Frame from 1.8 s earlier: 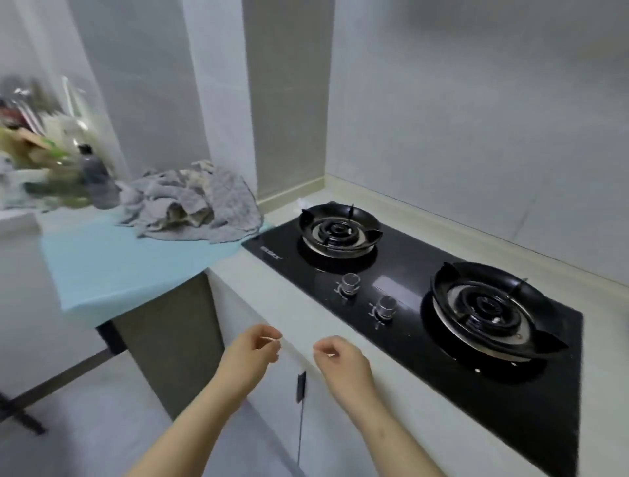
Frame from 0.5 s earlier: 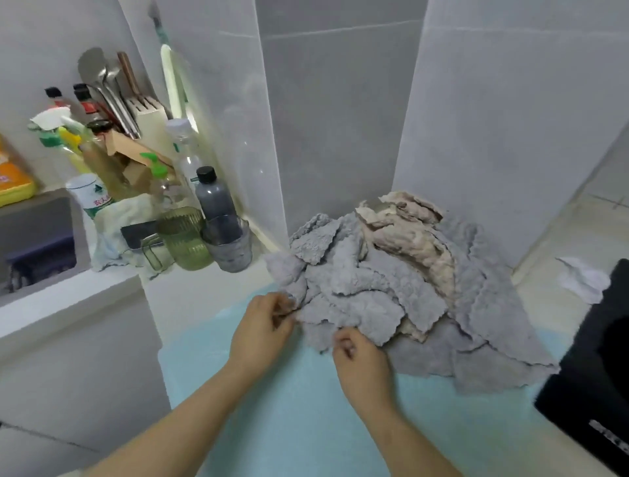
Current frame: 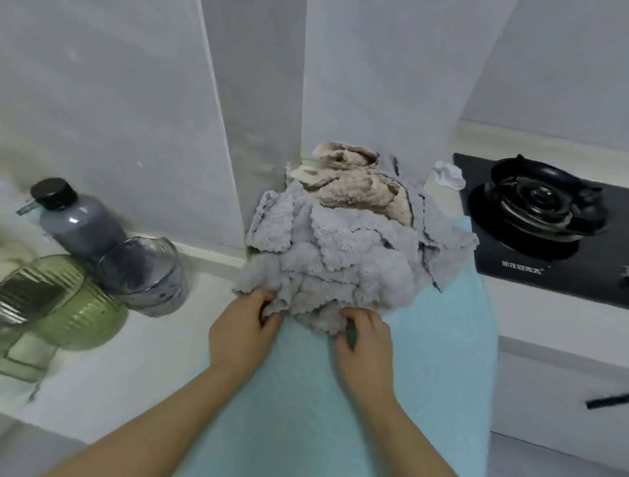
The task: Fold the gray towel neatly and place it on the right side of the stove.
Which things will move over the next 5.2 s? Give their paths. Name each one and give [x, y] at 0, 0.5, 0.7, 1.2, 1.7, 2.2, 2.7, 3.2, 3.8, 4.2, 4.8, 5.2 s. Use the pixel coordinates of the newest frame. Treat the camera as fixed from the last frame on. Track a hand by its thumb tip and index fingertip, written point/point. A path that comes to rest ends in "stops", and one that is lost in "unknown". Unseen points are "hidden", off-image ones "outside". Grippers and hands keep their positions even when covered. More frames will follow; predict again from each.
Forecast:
gray textured towel: [324, 280] [308, 312] [308, 317] [301, 326] [300, 328] [320, 339] [326, 339] [292, 344] [311, 358] [314, 403] [310, 385] [294, 413]
left hand: [281, 304]/[277, 297] [280, 308]/[275, 309] [273, 312]/[272, 317] [279, 326]/[285, 332] [285, 333]/[237, 272] [276, 331]/[248, 301] [281, 326]/[275, 317] [262, 304]/[251, 281] [285, 323]/[285, 288] [264, 330]/[269, 306] [275, 295]/[271, 284] [281, 316]/[275, 319]
right hand: [338, 331]/[337, 316] [339, 331]/[336, 324] [335, 339]/[333, 332] [315, 334]/[320, 318] [337, 333]/[324, 327] [375, 329]/[369, 331] [368, 332]/[355, 326] [318, 341]/[320, 377] [340, 338]/[349, 320] [377, 375]/[390, 366] [401, 344]/[439, 310] [361, 356]/[377, 337]

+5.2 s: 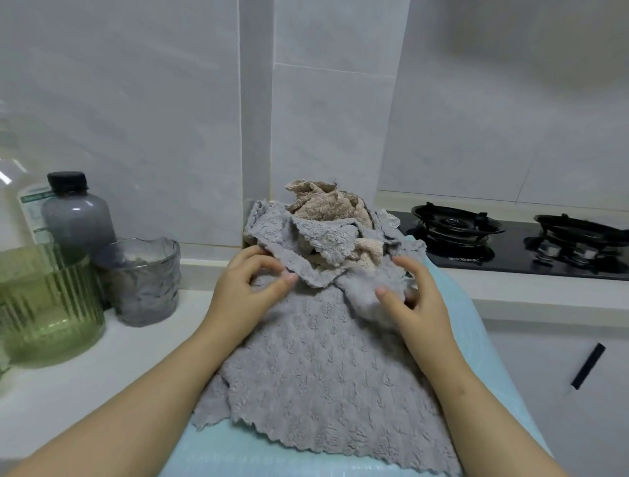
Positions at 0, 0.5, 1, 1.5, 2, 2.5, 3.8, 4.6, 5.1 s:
gray textured towel: [324, 364] [325, 352] [329, 351] [333, 359] [334, 351] [346, 394] [334, 343] stops
left hand: [292, 275]/[289, 269] [262, 280]/[284, 278] [262, 289]/[267, 256] [245, 435]/[230, 389] [227, 411]/[247, 401] [244, 405]/[249, 391] [254, 290]/[257, 296] [260, 282]/[259, 287] [264, 295]/[256, 299]
right hand: [373, 284]/[381, 259] [390, 290]/[374, 285] [403, 290]/[402, 272] outside/[347, 396] [419, 417]/[407, 409] [459, 406]/[467, 415] [407, 317]/[415, 324] [413, 307]/[421, 314] [412, 313]/[428, 326]

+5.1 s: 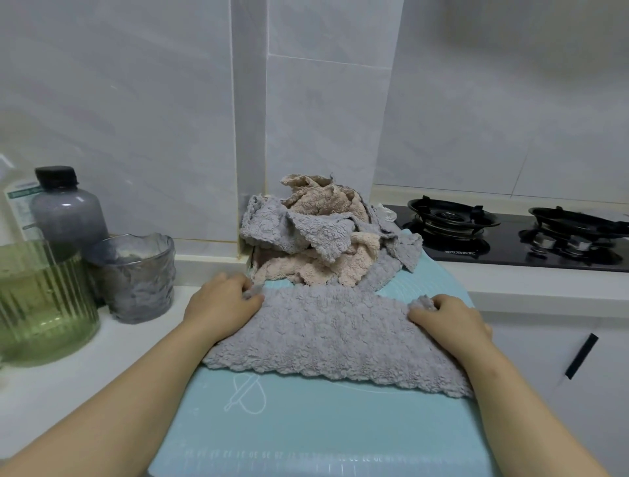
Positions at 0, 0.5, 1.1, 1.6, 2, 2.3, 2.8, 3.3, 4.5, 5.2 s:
gray textured towel: [334, 334] [334, 331] [338, 331] [337, 332] [328, 323] [281, 326] [291, 321] [283, 325] [288, 324] [295, 317]
left hand: [261, 290]/[253, 294] [251, 266]/[267, 263] [260, 305]/[259, 298] [272, 315]/[273, 299] [269, 282]/[273, 274] [243, 249]/[267, 276] [268, 287]/[252, 293] [277, 293]/[276, 268] [275, 317]/[278, 290] [270, 308]/[265, 292]
right hand: [409, 306]/[424, 319] [416, 291]/[411, 283] [430, 297]/[427, 292] [417, 319]/[426, 282] [381, 264]/[378, 218] [267, 270]/[270, 236] [339, 280]/[338, 274] [310, 291]/[328, 273] [285, 336]/[301, 289] [306, 311]/[315, 296]

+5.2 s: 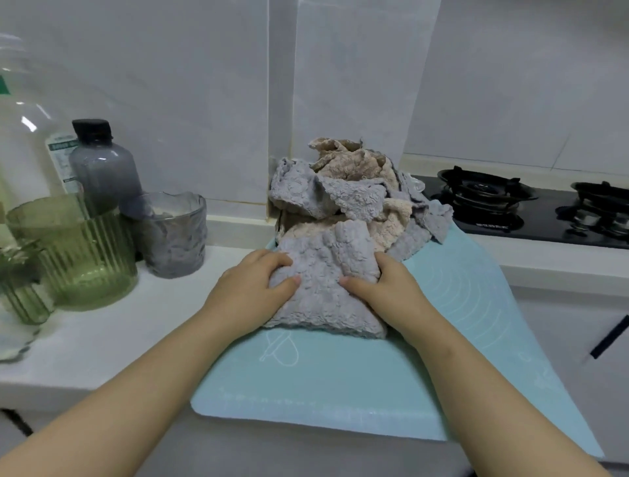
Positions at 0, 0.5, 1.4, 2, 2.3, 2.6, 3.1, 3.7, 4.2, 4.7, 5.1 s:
gray textured towel: [324, 280] [323, 259] outside outside outside outside outside outside outside outside outside
left hand: [300, 270]/[294, 255] [299, 261]/[299, 248] outside outside outside outside outside outside outside outside outside
right hand: [336, 275]/[344, 261] [338, 265]/[350, 251] outside outside outside outside outside outside outside outside outside

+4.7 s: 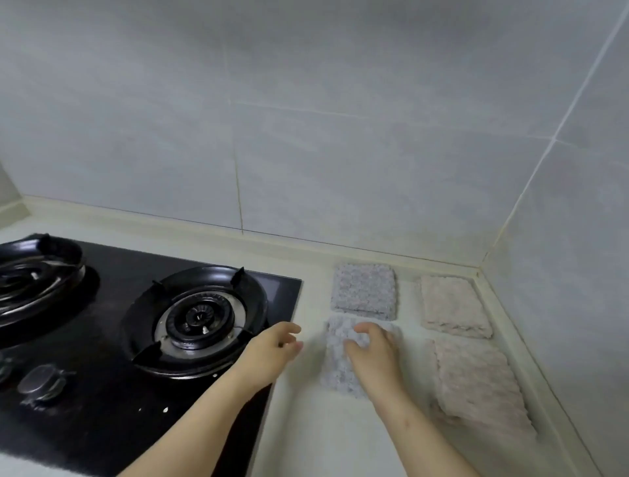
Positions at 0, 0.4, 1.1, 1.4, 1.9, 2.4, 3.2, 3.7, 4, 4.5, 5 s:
left hand: [302, 341]/[303, 326] [37, 405]/[50, 392] unknown
right hand: [350, 341]/[354, 326] [113, 390]/[105, 388] outside outside outside outside outside outside outside outside outside

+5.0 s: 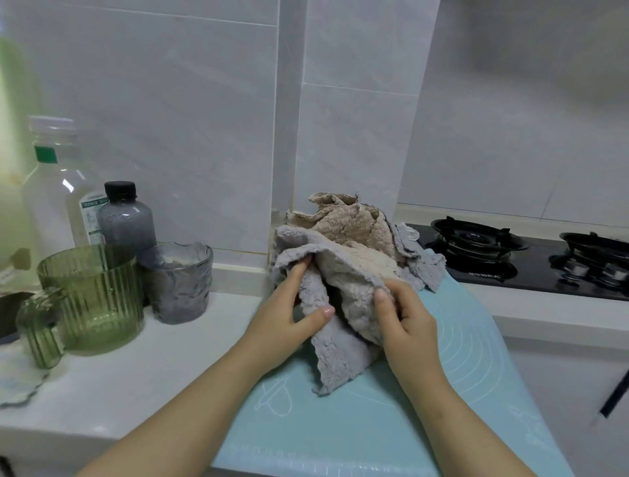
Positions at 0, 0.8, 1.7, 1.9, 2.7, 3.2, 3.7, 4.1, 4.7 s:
gray fluffy towel: [339, 305] [338, 327] [322, 347] [333, 343] [335, 347] [335, 337] [344, 333] [341, 322] [346, 322]
left hand: [336, 308]/[316, 249] [263, 290]/[269, 272] [280, 314]/[268, 265] [268, 300]/[278, 278] [278, 304]/[294, 304] [282, 306]/[290, 285] [305, 376]/[311, 358] [318, 387]/[319, 353] [310, 389]/[300, 359]
right hand: [370, 293]/[363, 287] [405, 285]/[400, 277] [361, 306]/[365, 317] [391, 289]/[384, 299] [406, 289]/[402, 265] [398, 298]/[392, 281] [410, 372]/[407, 369] [385, 376]/[371, 351] [415, 356]/[414, 362]

